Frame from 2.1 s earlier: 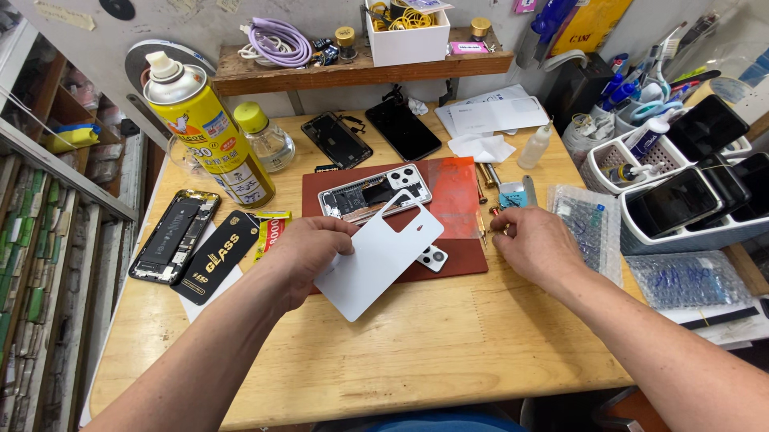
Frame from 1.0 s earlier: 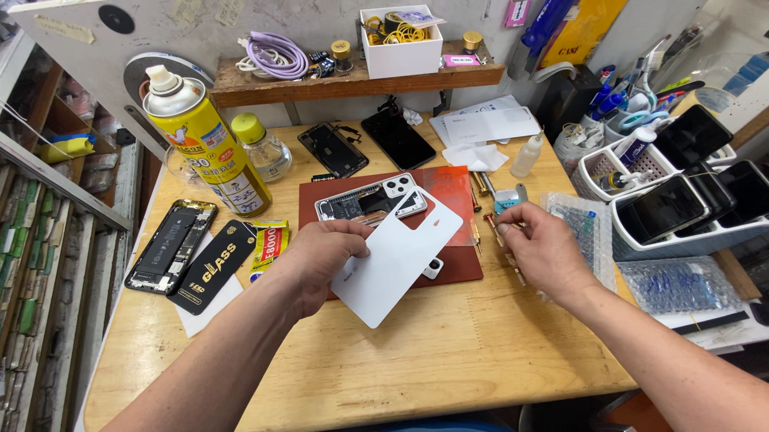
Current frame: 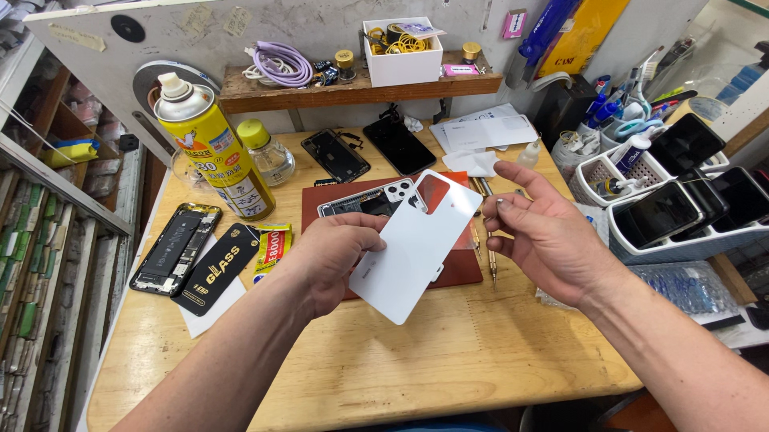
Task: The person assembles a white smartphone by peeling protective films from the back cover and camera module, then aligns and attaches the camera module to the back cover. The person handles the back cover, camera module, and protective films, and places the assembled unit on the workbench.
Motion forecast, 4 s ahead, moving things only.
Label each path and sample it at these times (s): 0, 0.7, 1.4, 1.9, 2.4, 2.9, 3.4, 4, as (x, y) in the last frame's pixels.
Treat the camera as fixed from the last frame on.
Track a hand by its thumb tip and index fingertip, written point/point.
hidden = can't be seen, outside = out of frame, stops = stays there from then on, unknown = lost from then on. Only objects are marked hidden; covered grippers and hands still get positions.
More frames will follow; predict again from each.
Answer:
white phone back cover with grey inner side: (415, 247) (417, 240) (418, 241) (419, 241) (406, 228) (437, 235) (448, 248) (442, 251)
tiny white flash lens piece: (501, 200) (507, 188) (506, 188) (505, 190) (489, 182) (483, 172) (480, 180) (466, 198)
left hand: (381, 244)/(395, 227) (389, 242)/(401, 226) (390, 239)/(401, 225) (391, 240)/(405, 226) (385, 197)/(416, 230) (422, 217)/(472, 228) (451, 199)/(466, 205) (460, 214)/(471, 201)
right hand: (504, 202)/(497, 167) (513, 191)/(503, 165) (519, 194)/(507, 179) (512, 200)/(504, 184) (495, 189)/(487, 166) (496, 171)/(486, 165) (488, 180)/(482, 125) (476, 201)/(485, 163)

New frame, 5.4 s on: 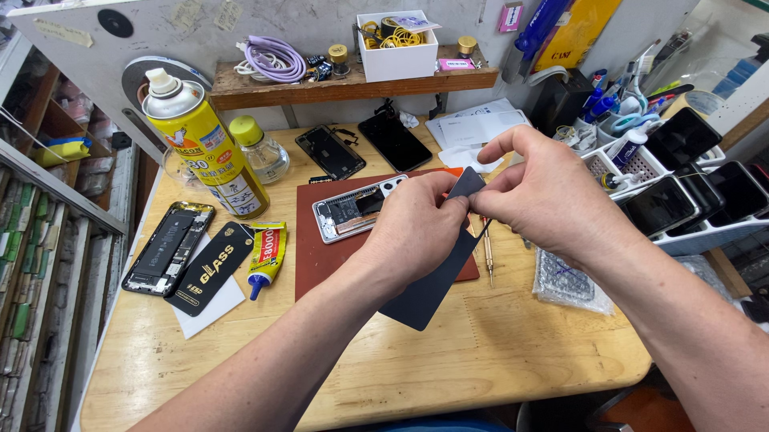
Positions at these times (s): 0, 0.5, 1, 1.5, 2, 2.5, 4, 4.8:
white phone back cover with grey inner side: (439, 250) (441, 257) (451, 253) (460, 241) (459, 242) (465, 241) (465, 240) (475, 247)
tiny white flash lens piece: hidden (472, 193) (494, 163) (476, 171) (475, 180) hidden hidden hidden
left hand: (464, 197)/(471, 205) (453, 200)/(463, 213) (439, 197)/(462, 185) (460, 191)/(467, 185) (464, 185)/(475, 191) (460, 183)/(472, 188) (469, 188)/(470, 171) (467, 192)/(461, 154)
right hand: (473, 201)/(482, 165) (480, 195)/(479, 170) (501, 167)/(494, 125) (481, 180)/(483, 140) (481, 188)/(477, 145) (476, 187)/(481, 183) (478, 185)/(479, 178) (478, 188)/(482, 185)

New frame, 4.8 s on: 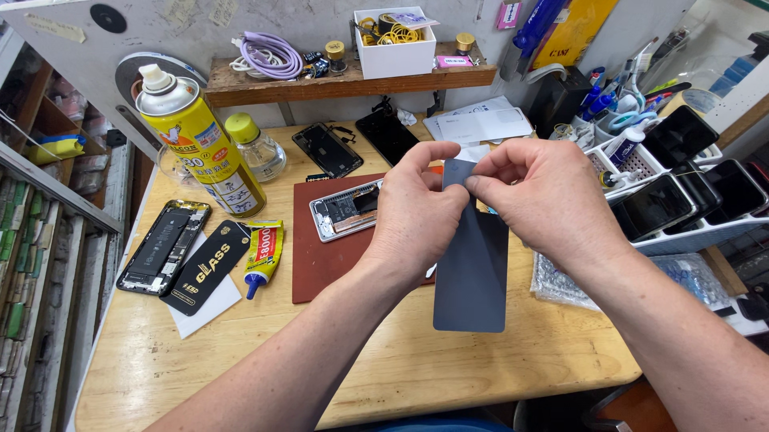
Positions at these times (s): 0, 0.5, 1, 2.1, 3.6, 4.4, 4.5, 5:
left hand: (463, 189)/(457, 151) (459, 189)/(455, 154) (456, 194)/(453, 158) (463, 192)/(458, 163) stops

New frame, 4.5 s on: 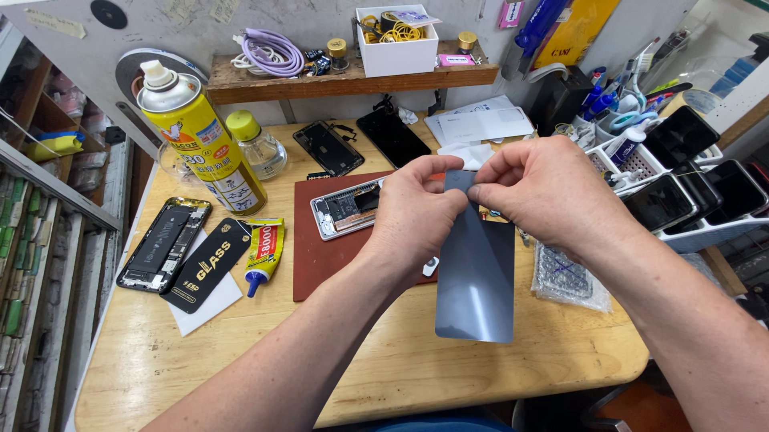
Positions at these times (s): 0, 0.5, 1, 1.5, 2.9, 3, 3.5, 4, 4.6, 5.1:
right hand: (475, 194)/(481, 192) (473, 190)/(474, 183) (479, 188)/(480, 164) (479, 186)/(484, 164) (478, 191)/(475, 191) (475, 191)/(472, 192) (477, 187)/(475, 186) (479, 189)/(477, 186) (474, 191)/(484, 194) (479, 193)/(482, 182)

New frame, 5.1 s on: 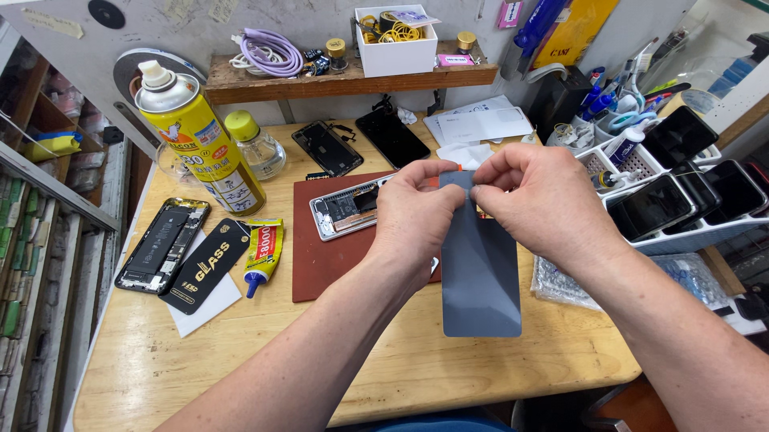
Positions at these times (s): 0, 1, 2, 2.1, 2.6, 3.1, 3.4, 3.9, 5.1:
right hand: (478, 194)/(481, 183) (473, 192)/(474, 188) (472, 192)/(476, 190) (472, 192)/(476, 191) (474, 191)/(479, 190) (476, 196)/(487, 182) (472, 198)/(480, 190) (470, 198)/(478, 198) (475, 196)/(485, 192)

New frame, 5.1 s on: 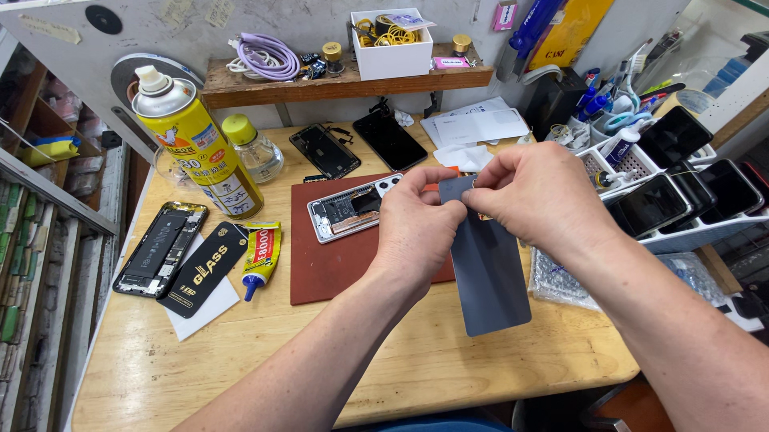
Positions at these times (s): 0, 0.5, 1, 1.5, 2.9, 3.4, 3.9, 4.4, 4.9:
white phone back cover with grey inner side: (487, 253) (479, 256) (465, 256) (474, 178) (454, 250) (454, 251) (451, 254) (449, 249) (460, 238)
left hand: (462, 210)/(458, 176) (460, 206)/(454, 176) (445, 196)/(443, 174) (417, 151)/(452, 161) (406, 165)/(431, 169) (406, 169)/(428, 180) (415, 164)/(425, 181) (423, 173)/(435, 182) (411, 171)/(430, 177)
right hand: (474, 199)/(484, 195) (474, 197)/(479, 192) (482, 175)/(482, 170) (449, 222)/(446, 201) (480, 242)/(467, 244) (479, 243)/(466, 243) (476, 248)/(465, 253) (477, 245)/(465, 246) (489, 238)/(474, 238)

